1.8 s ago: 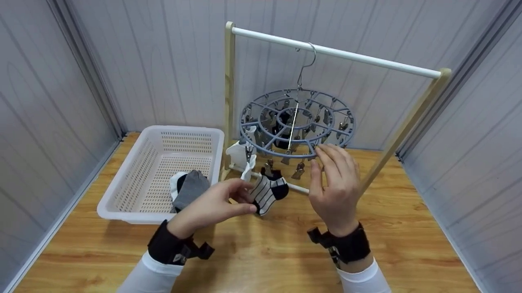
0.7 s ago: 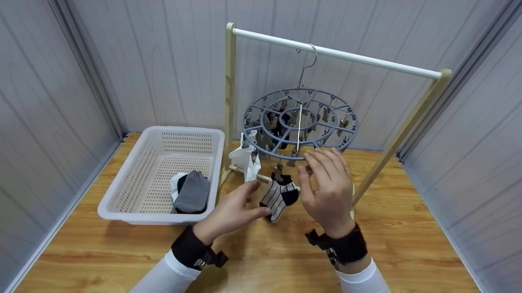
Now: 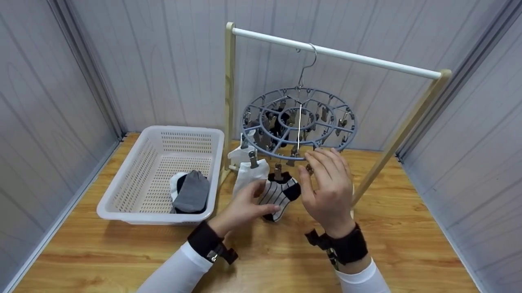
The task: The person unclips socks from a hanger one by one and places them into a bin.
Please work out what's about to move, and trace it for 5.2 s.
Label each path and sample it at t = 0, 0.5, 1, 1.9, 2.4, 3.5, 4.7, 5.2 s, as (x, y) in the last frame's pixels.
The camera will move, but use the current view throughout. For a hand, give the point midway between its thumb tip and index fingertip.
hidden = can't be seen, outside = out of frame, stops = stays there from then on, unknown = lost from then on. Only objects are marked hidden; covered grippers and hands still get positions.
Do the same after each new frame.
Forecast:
black and white striped sock: (278, 197) (275, 201) (273, 207) (270, 209) (270, 211) (273, 218) stops
left hand: (271, 192) (274, 199) (274, 198) (272, 203) (272, 204) (276, 209) (272, 207) (271, 208)
right hand: (300, 159) (300, 159) (302, 159) (300, 165) (288, 170) (281, 170) stops

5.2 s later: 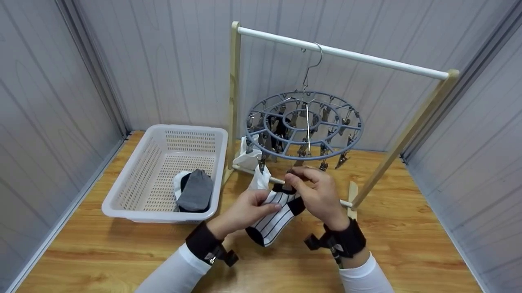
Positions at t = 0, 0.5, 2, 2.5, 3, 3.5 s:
black and white striped sock: (275, 216) (274, 216) (263, 211) (262, 211) (262, 211) (253, 208)
left hand: (275, 207) (275, 210) (264, 206) (264, 206) (263, 206) (253, 203)
right hand: (284, 174) (286, 172) (288, 170) (290, 171) (290, 165) (293, 164)

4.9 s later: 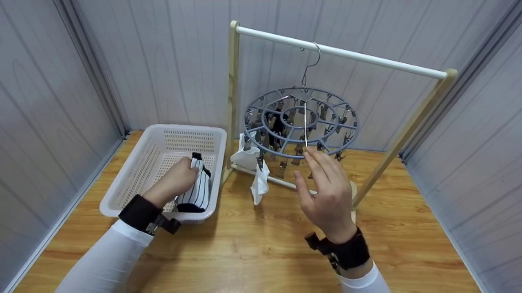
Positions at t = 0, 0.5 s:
left hand: (192, 164) (181, 177)

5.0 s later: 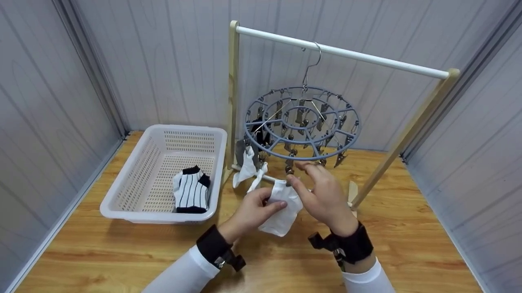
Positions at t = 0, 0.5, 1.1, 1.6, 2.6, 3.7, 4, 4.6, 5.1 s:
white sock: (282, 208) (283, 211) (282, 212) (279, 213) (270, 216) (267, 214) (267, 214) (247, 201) (209, 181)
left hand: (282, 201) (283, 203) (282, 204) (278, 206) (268, 206) (265, 204) (265, 205) (245, 192) (213, 161)
right hand: (289, 170) (284, 170) (287, 172) (290, 171) (298, 166) (296, 163) (302, 161) (306, 160) (308, 159)

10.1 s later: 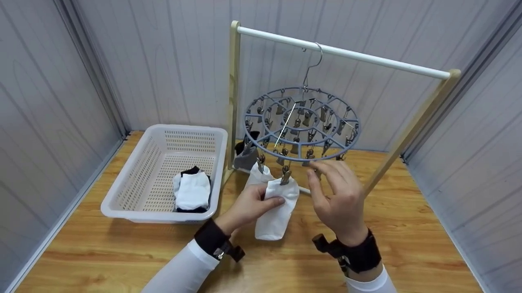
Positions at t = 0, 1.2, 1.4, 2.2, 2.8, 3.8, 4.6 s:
white sock: (277, 209) (275, 217) (273, 217) (273, 216) (272, 216) (271, 218) (264, 223)
left hand: (281, 198) (281, 203) (282, 204) (281, 203) (279, 204) (279, 205) (274, 212)
right hand: (307, 166) (286, 170) stops

